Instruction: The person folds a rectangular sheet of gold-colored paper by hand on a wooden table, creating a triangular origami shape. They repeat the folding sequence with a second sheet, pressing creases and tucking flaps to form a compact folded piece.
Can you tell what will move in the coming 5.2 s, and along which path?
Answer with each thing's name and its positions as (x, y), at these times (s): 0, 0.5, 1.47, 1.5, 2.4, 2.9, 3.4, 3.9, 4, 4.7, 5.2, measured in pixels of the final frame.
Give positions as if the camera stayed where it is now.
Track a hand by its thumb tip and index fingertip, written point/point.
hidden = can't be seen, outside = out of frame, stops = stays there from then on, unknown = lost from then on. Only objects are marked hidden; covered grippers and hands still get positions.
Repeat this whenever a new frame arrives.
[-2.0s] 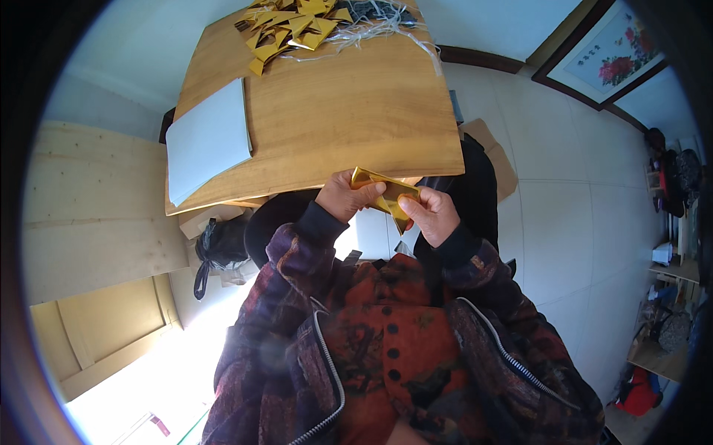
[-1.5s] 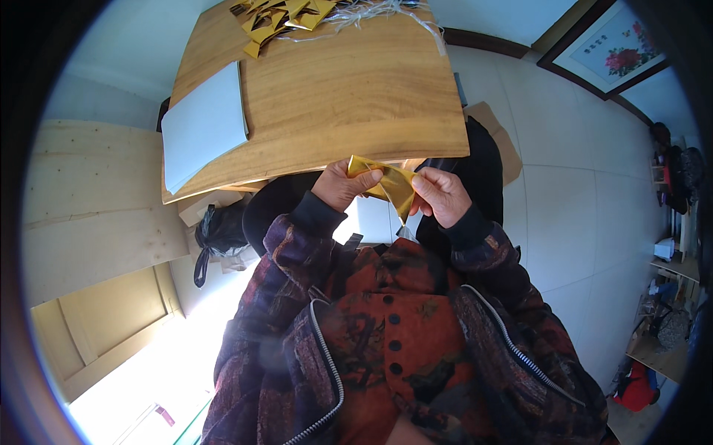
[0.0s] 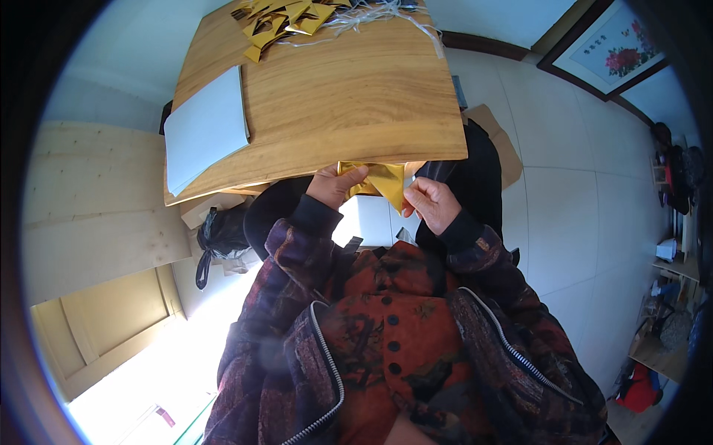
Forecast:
folded gold paper piece: (379, 180) (382, 183) (392, 195) (392, 194) (398, 204) (391, 192) (389, 195) (391, 194) (391, 195) (390, 188) (381, 144)
left hand: (365, 170)/(371, 164) (368, 169)/(374, 167) (377, 184)/(384, 178) (377, 184)/(384, 178) (385, 186)/(386, 190) (371, 174)/(378, 181) (361, 171)/(379, 182) (362, 167)/(382, 181) (362, 168)/(383, 182) (363, 162)/(379, 174) (359, 125)/(363, 121)
right hand: (402, 190)/(402, 205) (401, 194)/(399, 211) (407, 181)/(406, 189) (407, 180)/(407, 189) (395, 188)/(403, 189) (411, 180)/(414, 185) (405, 187)/(402, 183) (409, 185)/(417, 196) (408, 189)/(419, 197) (405, 170)/(411, 168) (402, 132)/(410, 136)

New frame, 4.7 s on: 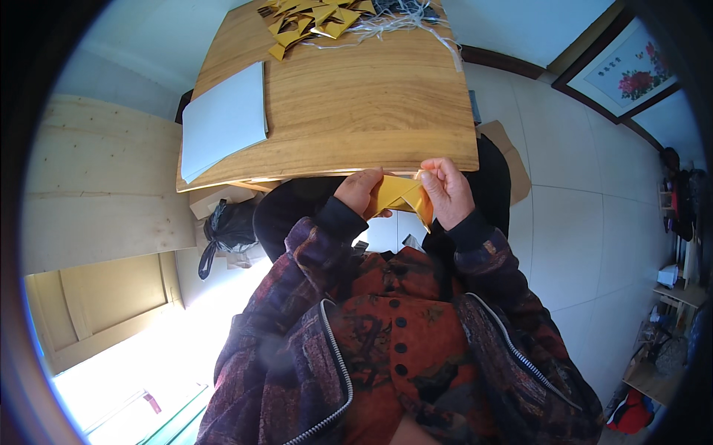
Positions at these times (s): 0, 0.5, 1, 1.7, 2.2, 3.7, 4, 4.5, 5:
folded gold paper piece: (401, 194) (395, 152) (395, 134) (397, 144) (399, 135) (397, 134) (394, 135) (393, 138) (401, 152)
left hand: (377, 167)/(391, 179) (376, 130)/(380, 127) (382, 125)/(378, 113) (402, 188)/(403, 131) (397, 180)/(403, 126) (390, 178)/(398, 132) (391, 178)/(393, 128) (386, 182)/(391, 133) (390, 180)/(393, 142)
right hand: (417, 177)/(424, 175) (417, 140)/(424, 145) (410, 133)/(415, 125) (396, 180)/(412, 130) (404, 178)/(411, 126) (418, 149)/(415, 117) (394, 167)/(405, 124) (386, 185)/(401, 130) (428, 153)/(431, 132)

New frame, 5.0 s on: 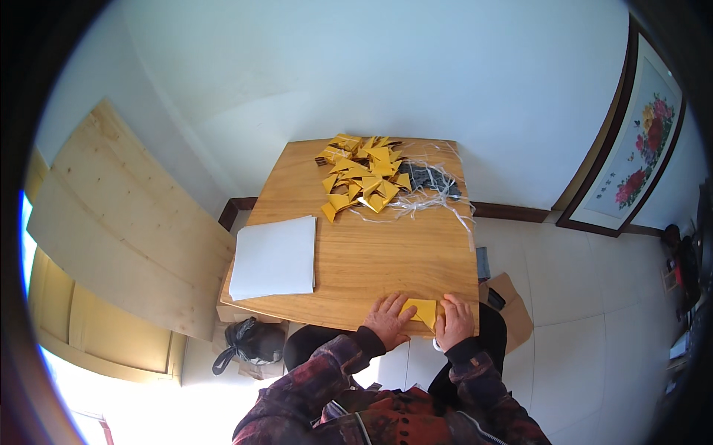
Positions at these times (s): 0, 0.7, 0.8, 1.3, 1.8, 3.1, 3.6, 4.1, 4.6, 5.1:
folded gold paper piece: (418, 311) (344, 169) (338, 171) (307, 180) stops
gold sheet with white back: (275, 257) (275, 257) (275, 257) (275, 257) (275, 257) (276, 251) (276, 249) (275, 246) (268, 246) (363, 277)
left hand: (407, 338)/(413, 307) (348, 196)/(350, 173) (341, 198)/(337, 168) (285, 305)/(286, 276) (288, 296)/(289, 278) (282, 286)/(283, 281) (278, 278)/(275, 278) (277, 276)/(274, 281) (273, 273)/(272, 276) (369, 313)/(370, 310)

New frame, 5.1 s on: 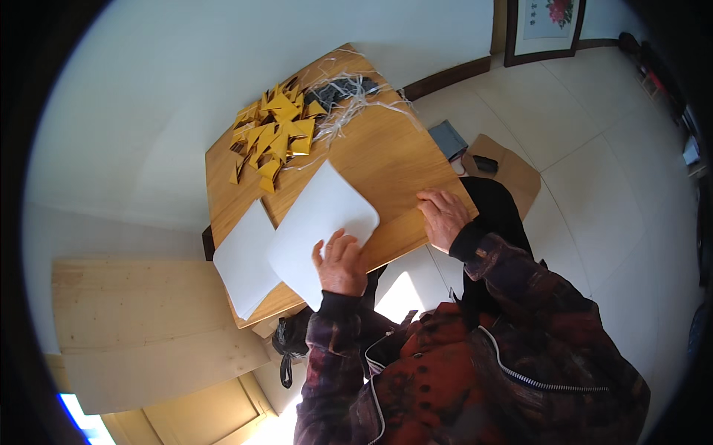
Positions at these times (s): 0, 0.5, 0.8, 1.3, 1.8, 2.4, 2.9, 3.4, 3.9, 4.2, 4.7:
gold sheet with white back: (321, 228) (373, 216) (372, 219) (368, 221) (385, 217) (391, 219) (398, 212) stops
left hand: (358, 254)/(356, 251) (422, 254)/(415, 237) (386, 294)/(375, 253) (368, 292)/(358, 262) (360, 284)/(360, 275) (341, 245)/(344, 248) (342, 225)/(339, 230) stops
right hand: (428, 215)/(423, 207) (449, 200)/(440, 190) (449, 235)/(424, 217) (435, 240)/(428, 223) (452, 240)/(453, 234) (454, 218)/(462, 219) (454, 202)/(453, 196) (456, 204)/(452, 192) (456, 203)/(450, 188) stops

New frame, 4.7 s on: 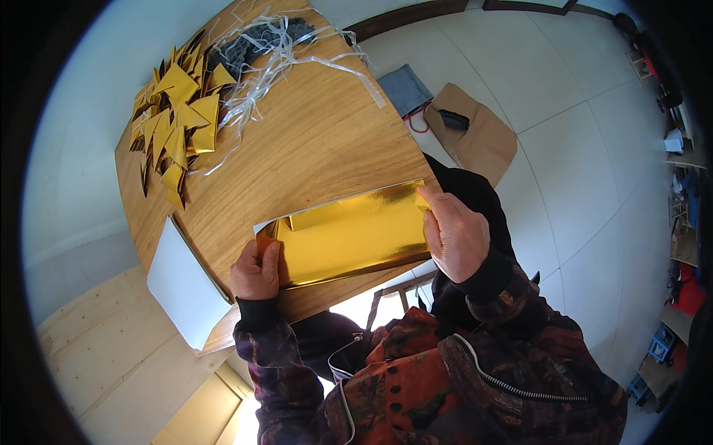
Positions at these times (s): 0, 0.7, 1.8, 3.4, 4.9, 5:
gold sheet with white back: (349, 235) (349, 235) (342, 216) stops
left hand: (273, 243)/(271, 249) (276, 242)/(271, 248) (271, 220)/(261, 230) (305, 296)/(272, 266) (385, 268)/(375, 226) (387, 267)/(375, 226)
right hand: (428, 212)/(424, 190) (433, 212)/(426, 189) (413, 210)/(422, 173) (412, 206)/(422, 170) (429, 267)/(432, 228) (427, 262)/(434, 223)

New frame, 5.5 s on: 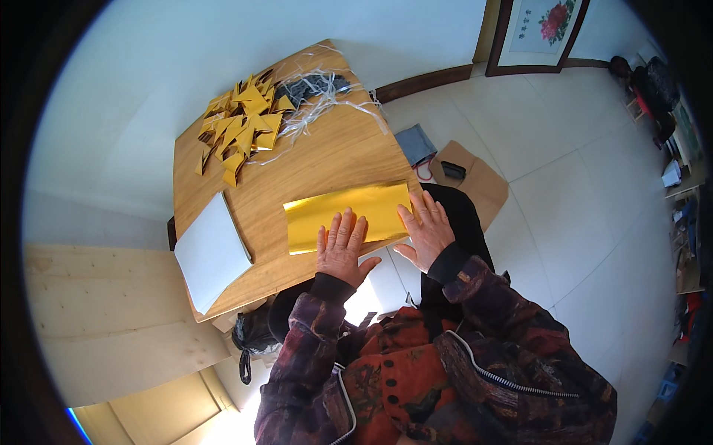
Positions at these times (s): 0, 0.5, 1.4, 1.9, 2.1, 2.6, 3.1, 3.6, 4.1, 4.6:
left hand: (376, 260)/(361, 217) (367, 265)/(357, 224) (390, 255)/(391, 225) (330, 235)/(309, 209) (310, 233)/(287, 211) (390, 254)/(384, 215) (373, 254)/(373, 228) (367, 247)/(367, 237) (353, 234)/(350, 240) (350, 232)/(346, 238)
right hand: (398, 245)/(403, 206) (396, 231)/(399, 196) (406, 228)/(402, 199) (405, 232)/(400, 197) (403, 231)/(399, 197) (401, 206)/(400, 184) (405, 213)/(401, 200) (419, 214)/(408, 201) (406, 203)/(411, 201) (405, 200)/(415, 197)

